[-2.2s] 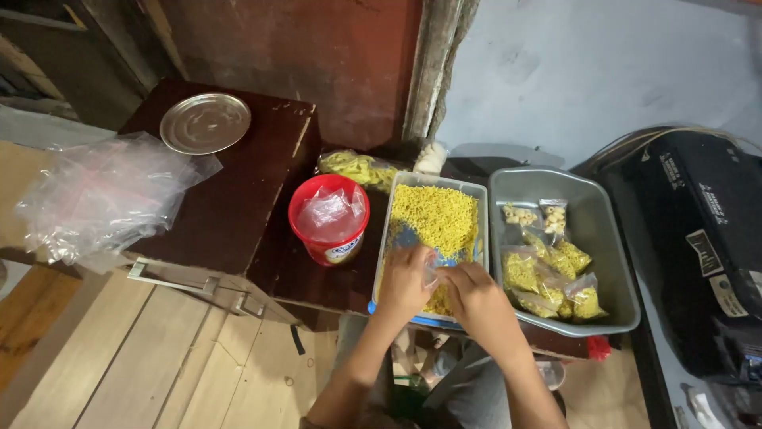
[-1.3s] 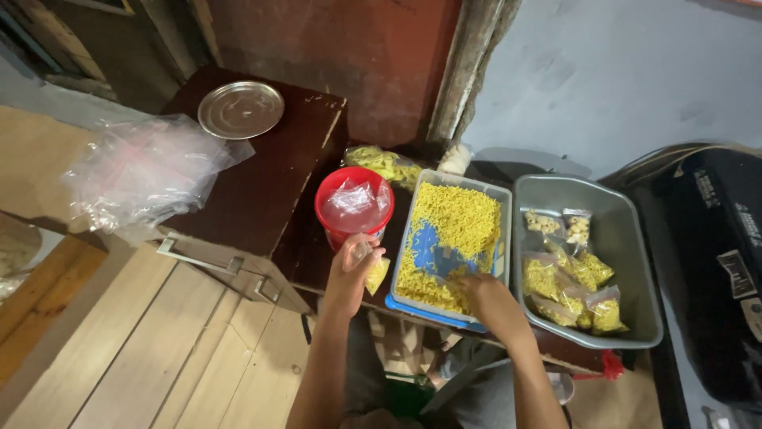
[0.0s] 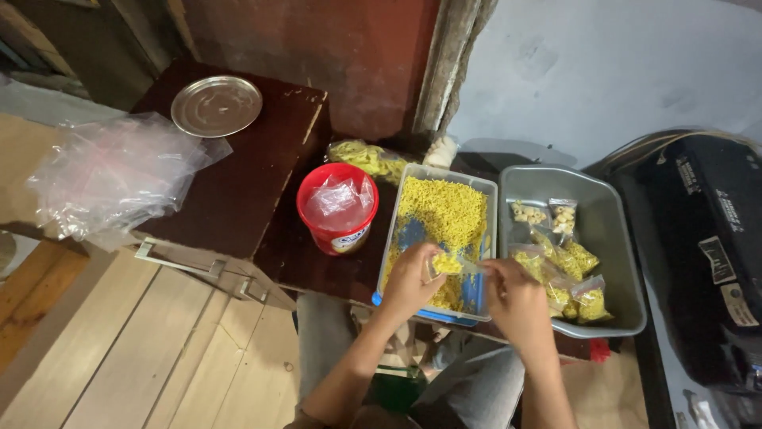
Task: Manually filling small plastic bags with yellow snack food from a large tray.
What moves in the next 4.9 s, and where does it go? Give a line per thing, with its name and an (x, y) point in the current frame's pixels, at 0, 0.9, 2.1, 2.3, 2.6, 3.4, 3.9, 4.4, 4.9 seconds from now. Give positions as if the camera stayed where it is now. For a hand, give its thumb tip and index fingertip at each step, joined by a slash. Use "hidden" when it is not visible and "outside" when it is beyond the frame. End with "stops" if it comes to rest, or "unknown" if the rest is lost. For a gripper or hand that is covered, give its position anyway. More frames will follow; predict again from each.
small clear bag of yellow snacks: (429, 269) (403, 263) (386, 265) (407, 266) (432, 267) (382, 266) (378, 268) (397, 262) (427, 273)
clear plastic spoon: (461, 265) (446, 260) (442, 269) (455, 263) (456, 264) (460, 257) (440, 276) (448, 271) (462, 260)
left hand: (445, 274)/(440, 253) (415, 255)/(418, 245) (406, 264)/(395, 252) (424, 268)/(415, 256) (443, 271)/(437, 255) (386, 252)/(386, 245) (389, 256)/(388, 244) (418, 265)/(413, 250) (441, 283)/(438, 261)
right hand: (494, 277)/(481, 265) (472, 271)/(463, 263) (461, 271)/(451, 267) (484, 266)/(472, 261) (485, 267)/(473, 263) (488, 270)/(481, 263) (463, 286)/(451, 272) (472, 272)/(460, 267) (500, 264)/(481, 257)

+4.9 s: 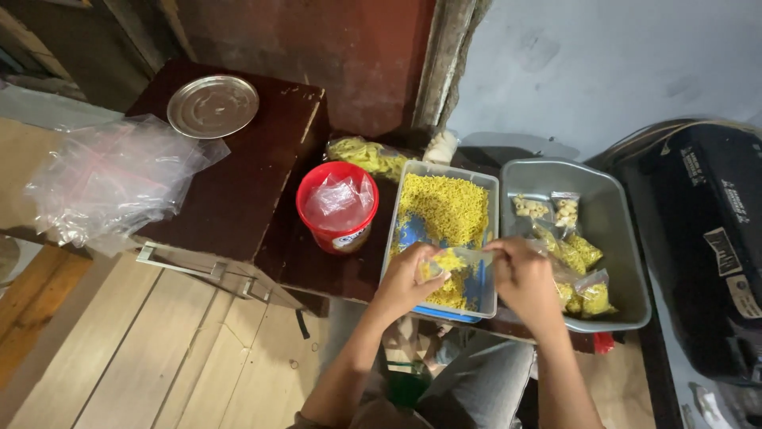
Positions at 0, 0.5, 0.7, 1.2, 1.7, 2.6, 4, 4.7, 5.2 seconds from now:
small clear bag of yellow snacks: (429, 269) (425, 266) (418, 266) (403, 264) (389, 258) (427, 271) (411, 281) (430, 277) (440, 261)
clear plastic spoon: (463, 256) (458, 251) (465, 243) (439, 273) (438, 268) (457, 253) (437, 276) hidden hidden
left hand: (443, 279)/(439, 258) (447, 271)/(444, 255) (439, 269)/(440, 253) (413, 253)/(418, 246) (413, 257)/(403, 246) (448, 287)/(438, 280) (414, 260)/(434, 251) (439, 257)/(449, 242) (434, 254)/(435, 253)
right hand: (502, 260)/(483, 253) (502, 265)/(483, 259) (508, 257)/(490, 249) (456, 278)/(445, 270) (456, 273)/(447, 268) (491, 249)/(472, 248) (458, 281)/(449, 275) (444, 255)/(437, 257) (459, 255)/(456, 253)

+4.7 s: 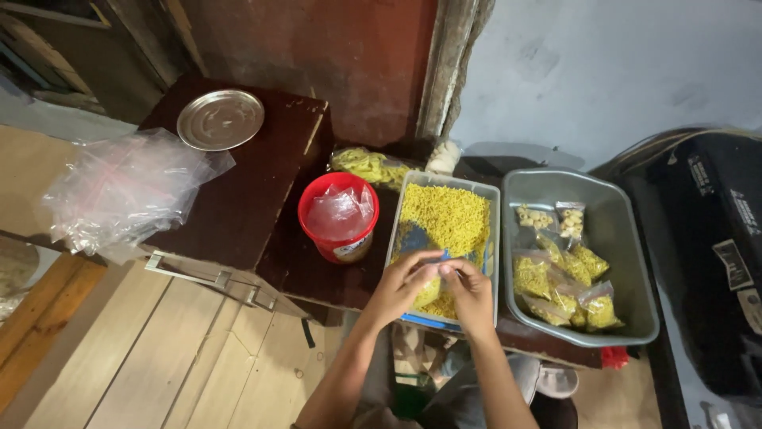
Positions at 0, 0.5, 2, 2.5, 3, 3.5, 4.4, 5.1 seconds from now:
small clear bag of yellow snacks: (426, 287) (437, 273) (432, 281) (443, 278) (586, 263) stops
small clear plastic bag: hidden hidden hidden hidden hidden hidden (390, 243) (434, 302)
left hand: (435, 267)/(446, 252) (432, 264)/(432, 263) (441, 274)/(439, 268) (440, 279)/(439, 250) (447, 282)/(445, 251) (444, 279)/(444, 255) (374, 251)/(367, 245) (430, 290)/(435, 288)
right hand: (441, 265)/(435, 267) (457, 265)/(455, 263) (446, 274)/(441, 270) (467, 274)/(462, 270) (560, 286)/(563, 276) (465, 287)/(457, 275) (461, 288)/(456, 279) (453, 292)/(449, 287)

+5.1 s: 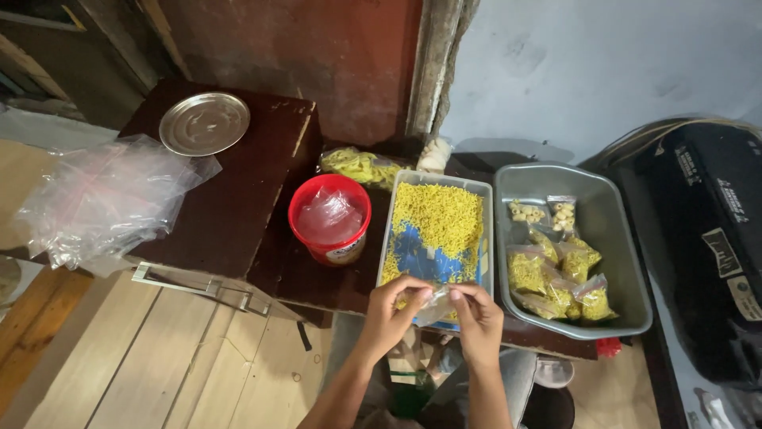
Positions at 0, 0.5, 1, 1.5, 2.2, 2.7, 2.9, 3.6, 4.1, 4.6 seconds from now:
clear plastic spoon: hidden hidden hidden hidden hidden hidden hidden (432, 287) (428, 288) (448, 270)
small clear plastic bag: (433, 305) (412, 282) (419, 324) (420, 328) (424, 323) (418, 327) (400, 325) (364, 307) (361, 300) (398, 265)
left hand: (430, 294)/(435, 291) (379, 270)/(382, 262) (421, 350)/(433, 278) (426, 355)/(436, 285) (434, 343)/(432, 295) (426, 343)/(421, 312) (422, 337)/(412, 303) (382, 316)/(377, 283) (381, 307)/(373, 286) (409, 275)/(404, 260)
right hand: (452, 293)/(448, 288) (435, 304)/(437, 288) (432, 312)/(435, 283) (434, 314)/(437, 290) (434, 322)/(432, 286) (428, 319)/(431, 285) (445, 304)/(443, 278) (455, 292)/(447, 287) (444, 286)/(432, 285) (478, 281)/(464, 271)

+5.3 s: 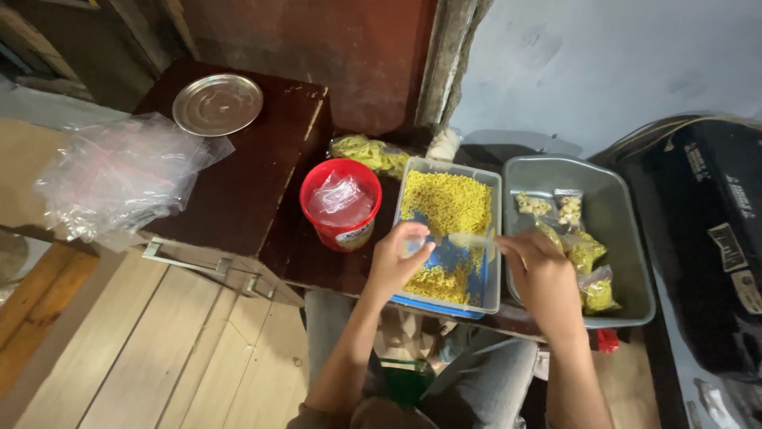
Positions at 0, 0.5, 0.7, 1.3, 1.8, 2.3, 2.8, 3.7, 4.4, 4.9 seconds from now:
clear plastic spoon: (473, 241) (435, 269) (443, 263) (475, 250) (473, 239) (439, 279) (430, 273) (466, 252) (463, 237) (441, 232)
small clear plastic bag: (413, 245) (382, 246) (386, 246) (444, 255) (415, 237) (376, 245) (367, 251) (418, 247) (426, 247) (373, 242)
left hand: (434, 248)/(426, 231) (408, 245)/(397, 228) (412, 247)/(401, 229) (456, 264)/(450, 247) (440, 238)/(429, 223) (379, 225)/(377, 216) (360, 228)/(364, 219) (438, 251)/(426, 243) (445, 255)/(436, 238) (379, 232)/(372, 217)
right hand: (506, 248)/(497, 242) (449, 266)/(443, 266) (459, 264)/(451, 263) (509, 252)/(502, 249) (502, 250)/(499, 246) (456, 279)/(449, 280) (445, 274)/(439, 276) (500, 256)/(488, 251) (500, 250)/(488, 241) (455, 239)/(445, 234)

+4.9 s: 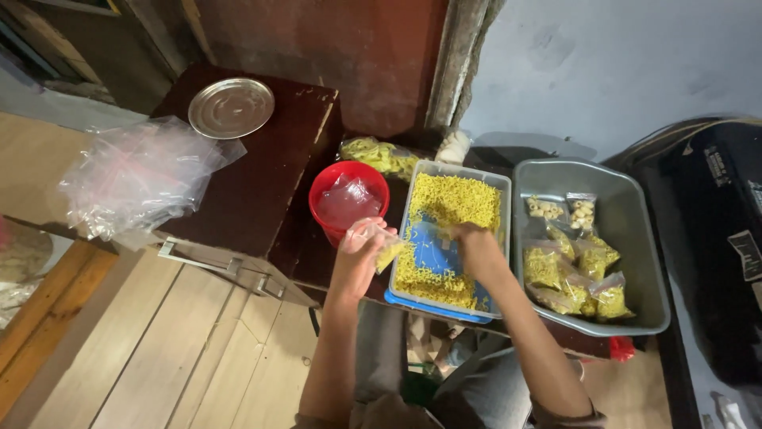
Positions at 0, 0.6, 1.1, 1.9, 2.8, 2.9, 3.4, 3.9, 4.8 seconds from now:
clear plastic spoon: (446, 235) (437, 246) (449, 248) (460, 226) (441, 263) (444, 263) (475, 255) (448, 268) (440, 279)
small clear plastic bag: (377, 244) (364, 242) (400, 249) (421, 248) (353, 251) (353, 249) (425, 254) (445, 268) (349, 250)
left hand: (383, 235)/(377, 220) (387, 242)/(375, 225) (417, 247)/(409, 241) (444, 252)/(436, 236) (371, 240)/(364, 229) (375, 241)/(366, 228) (442, 257)/(434, 247) (455, 278)/(453, 261) (369, 235)/(357, 231)
right hand: (460, 242)/(451, 237) (454, 252)/(447, 250) (480, 243)/(471, 243) (496, 238)/(483, 226) (457, 263)/(450, 260) (460, 262)/(451, 259) (511, 259)/(501, 251) (464, 282)/(458, 281) (458, 289)/(459, 289)

